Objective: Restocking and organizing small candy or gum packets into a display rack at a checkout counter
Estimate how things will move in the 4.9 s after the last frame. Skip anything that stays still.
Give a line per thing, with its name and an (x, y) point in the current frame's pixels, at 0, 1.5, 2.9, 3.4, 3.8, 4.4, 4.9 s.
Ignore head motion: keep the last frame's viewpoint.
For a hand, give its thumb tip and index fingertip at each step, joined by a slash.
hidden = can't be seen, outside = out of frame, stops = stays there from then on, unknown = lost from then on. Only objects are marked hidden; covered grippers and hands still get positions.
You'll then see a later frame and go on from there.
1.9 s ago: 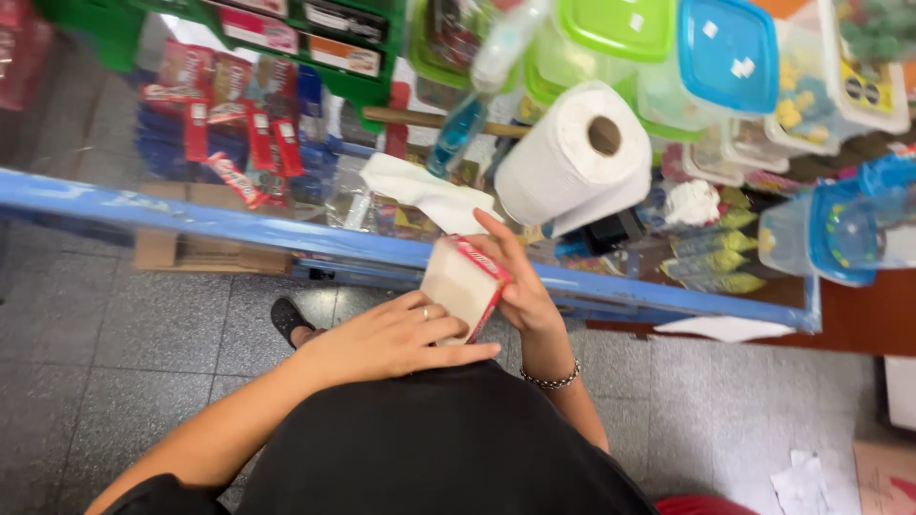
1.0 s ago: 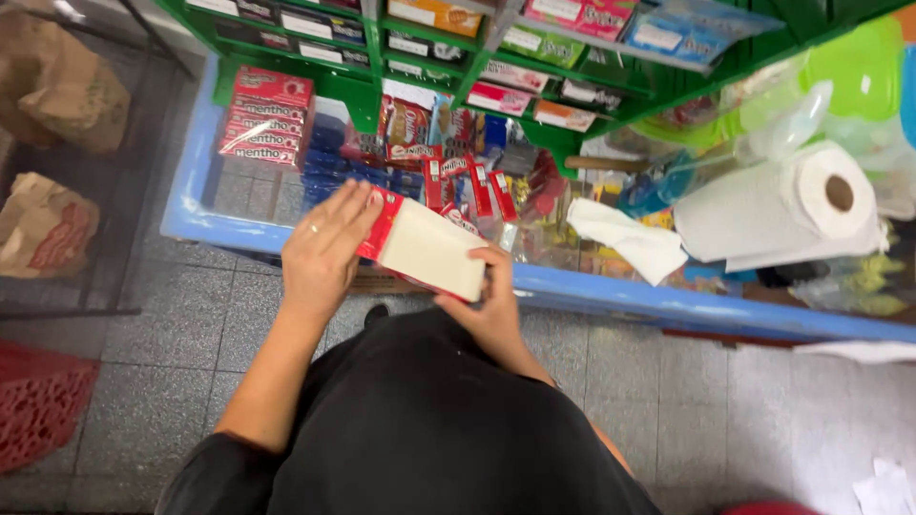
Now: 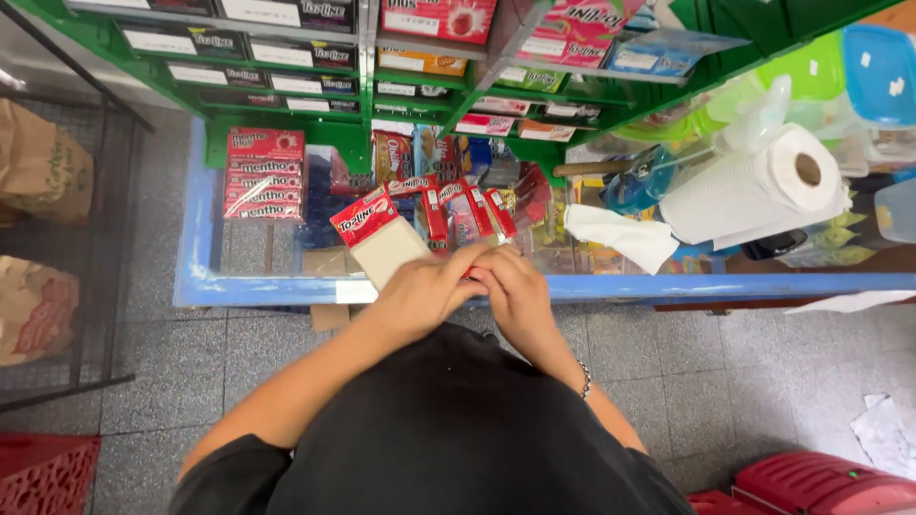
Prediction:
red Topline cardboard display box: (384, 243) (391, 246) (415, 233) stops
red Topline gum pack: (475, 272) (427, 294) hidden (474, 287) stops
red Topline gum pack: (479, 210) (479, 210) (478, 279) (505, 272) (414, 246) (426, 268) (429, 270)
red Topline gum pack: (434, 215) (434, 215) (434, 215) (434, 215) (434, 215) (434, 215) (450, 234)
left hand: (484, 291)/(488, 243) (423, 309)/(424, 285) (481, 289)/(479, 275) (490, 276)/(502, 278) (402, 250)/(403, 248) (412, 254)/(407, 254) (430, 239)/(433, 235)
right hand: (473, 266)/(470, 272) (448, 276)/(448, 279) (481, 282)/(482, 275) (524, 260)/(507, 258) (478, 252)/(469, 239) (474, 232)/(476, 228) (451, 226)/(453, 221)

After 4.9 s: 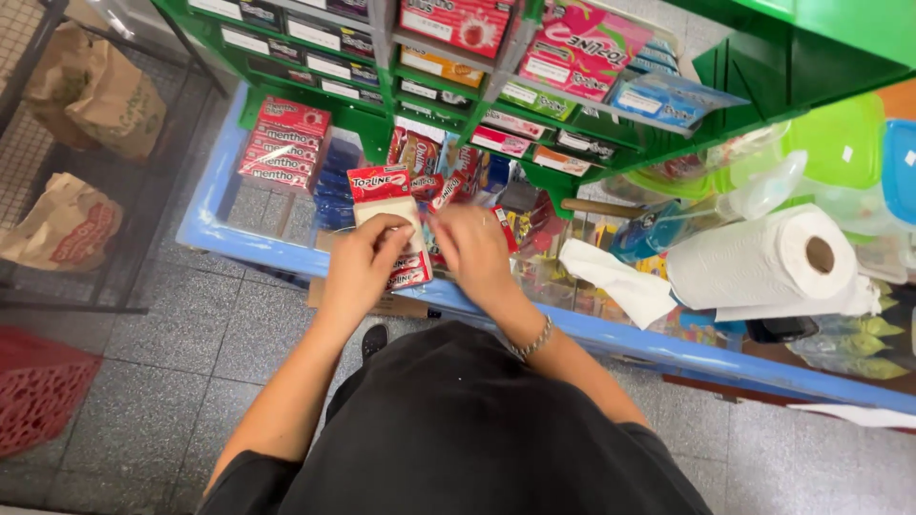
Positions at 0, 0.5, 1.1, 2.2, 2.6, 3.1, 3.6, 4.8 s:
red Topline gum pack: (428, 232) (434, 254) (393, 241) hidden hidden (396, 244) stops
red Topline gum pack: (504, 229) (504, 229) (504, 229) (469, 237) (431, 255) (388, 232) hidden (390, 228)
red Topline gum pack: (425, 183) (425, 183) (425, 183) (425, 183) (425, 183) (425, 183) hidden (381, 213)
left hand: (406, 231)/(411, 229) (426, 253)/(435, 247) (383, 243)/(383, 238) (425, 248)/(423, 235) (416, 258)/(420, 247) (366, 236)/(370, 234) (438, 187)/(438, 191) (359, 214)/(361, 210)
right hand: (430, 224)/(433, 220) (439, 261)/(440, 239) (427, 251)/(424, 233) (489, 247)/(483, 239) (445, 261)/(440, 241) (461, 252)/(458, 231) (471, 251)/(467, 234) (400, 199)/(397, 203)

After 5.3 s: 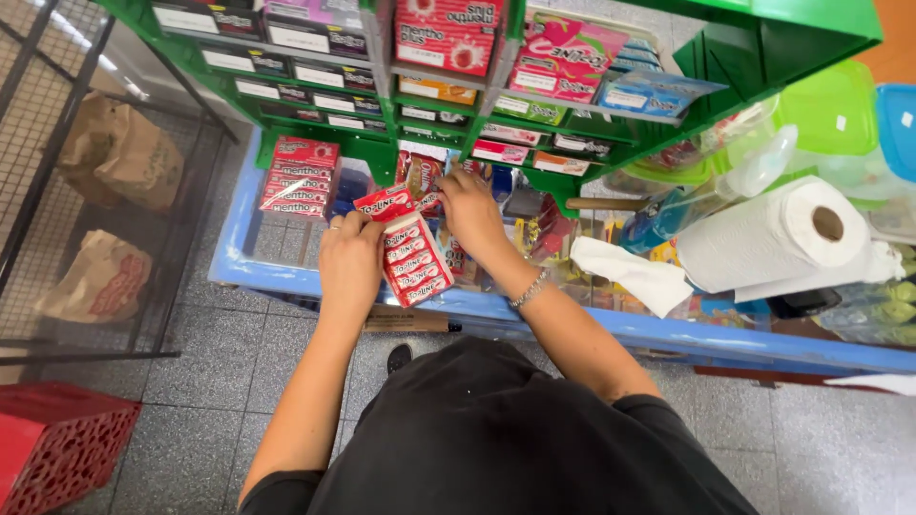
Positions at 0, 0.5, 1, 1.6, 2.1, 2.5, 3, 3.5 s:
red Topline gum pack: (428, 202) (437, 207) (446, 218) (452, 215) (456, 229) (421, 264) (436, 277) (434, 272)
left hand: (380, 236)/(381, 234) (392, 247)/(395, 242) (427, 243)/(430, 229) (446, 245)/(449, 227) (459, 242)/(464, 243) (429, 265)/(428, 257) (422, 273)/(421, 269) (417, 284)/(415, 281)
right hand: (437, 194)/(436, 185) (448, 213)/(453, 201) (461, 227)/(465, 223) (456, 221)/(466, 218) (463, 253)/(445, 256) (509, 261)/(501, 260) (503, 275)/(499, 273) (456, 302)/(459, 277)

